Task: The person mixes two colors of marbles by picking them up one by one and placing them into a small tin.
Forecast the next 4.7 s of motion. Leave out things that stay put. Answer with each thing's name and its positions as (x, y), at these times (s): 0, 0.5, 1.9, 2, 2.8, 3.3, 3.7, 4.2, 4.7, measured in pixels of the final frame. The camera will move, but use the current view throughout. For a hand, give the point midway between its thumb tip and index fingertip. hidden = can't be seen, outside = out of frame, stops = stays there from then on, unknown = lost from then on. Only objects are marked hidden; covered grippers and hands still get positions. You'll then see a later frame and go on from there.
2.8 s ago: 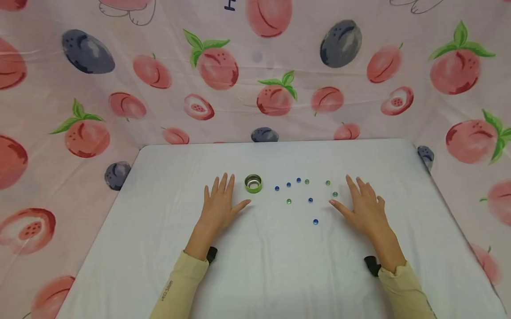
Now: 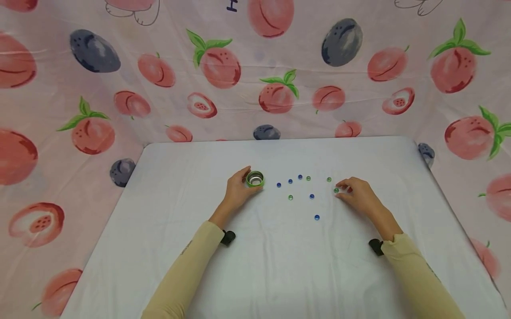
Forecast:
green glass marble: (336, 190) (336, 189) (333, 186) (332, 185) (324, 181) (319, 178) (312, 177) (301, 176) (289, 174)
right hand: (326, 191) (327, 192) (324, 187) (322, 186) (315, 182) (310, 180) (303, 179) (292, 177) (279, 176)

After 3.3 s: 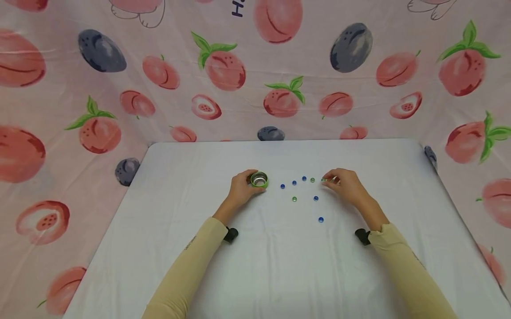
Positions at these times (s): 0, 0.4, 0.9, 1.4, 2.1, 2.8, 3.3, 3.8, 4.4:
green glass marble: (323, 181) (317, 179) (305, 178) (293, 176) (281, 177) (271, 176) (267, 176) (265, 178) hidden
right hand: (314, 182) (307, 181) (296, 179) (283, 178) (271, 178) (261, 177) (257, 178) (256, 179) (262, 176)

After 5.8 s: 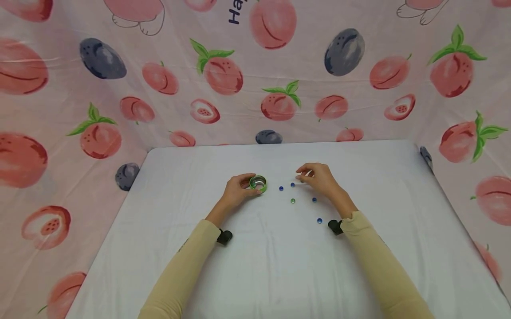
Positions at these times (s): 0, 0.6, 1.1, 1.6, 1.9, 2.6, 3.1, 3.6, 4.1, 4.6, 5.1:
green glass marble: (331, 183) (331, 183) (331, 183) (331, 183) (331, 183) (331, 182) (330, 182) (325, 180) (316, 176) (306, 175) (297, 175)
right hand: (288, 175) (300, 177) (311, 178) (318, 180) (320, 181) (319, 183) (320, 182) (316, 179) (307, 177) (297, 176) (287, 175)

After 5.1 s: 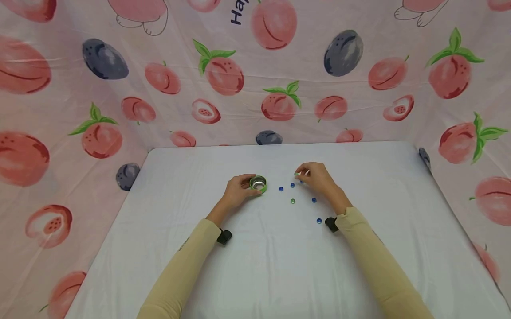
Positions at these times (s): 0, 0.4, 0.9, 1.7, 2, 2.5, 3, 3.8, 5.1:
green glass marble: (297, 175) (290, 174) (283, 175) (273, 176) (271, 177) (267, 178) (265, 180) hidden hidden
right hand: (287, 175) (281, 176) (273, 176) (263, 178) (261, 178) (258, 180) (256, 181) (258, 180) (281, 179)

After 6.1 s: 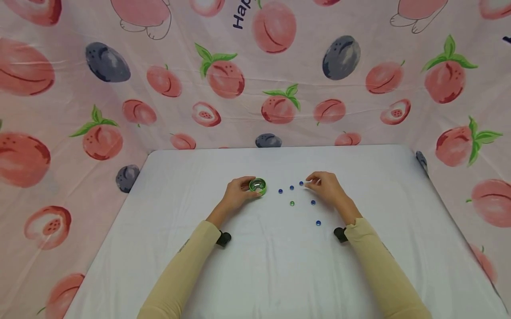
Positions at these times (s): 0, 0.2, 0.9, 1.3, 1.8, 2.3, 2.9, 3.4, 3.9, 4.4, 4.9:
green glass marble: (310, 184) (310, 184) (310, 185) (309, 184) (307, 182) (296, 179) (282, 179) (274, 181) (268, 181) (266, 182) (264, 183)
right hand: (297, 183) (299, 183) (299, 184) (299, 184) (297, 182) (287, 179) (272, 180) (264, 182) (259, 183) (256, 183) (255, 185)

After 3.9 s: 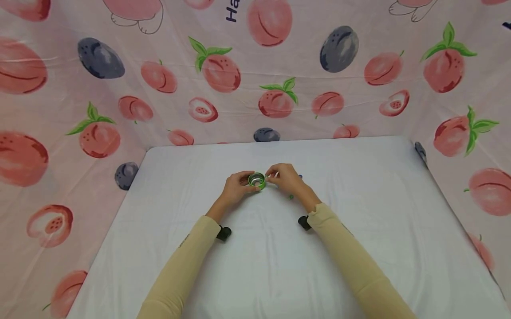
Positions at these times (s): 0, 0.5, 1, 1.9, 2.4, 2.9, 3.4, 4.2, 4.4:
right hand: (257, 178) (254, 178) (253, 180) (263, 182) (272, 187) (284, 192) (293, 197) (305, 211) (306, 214)

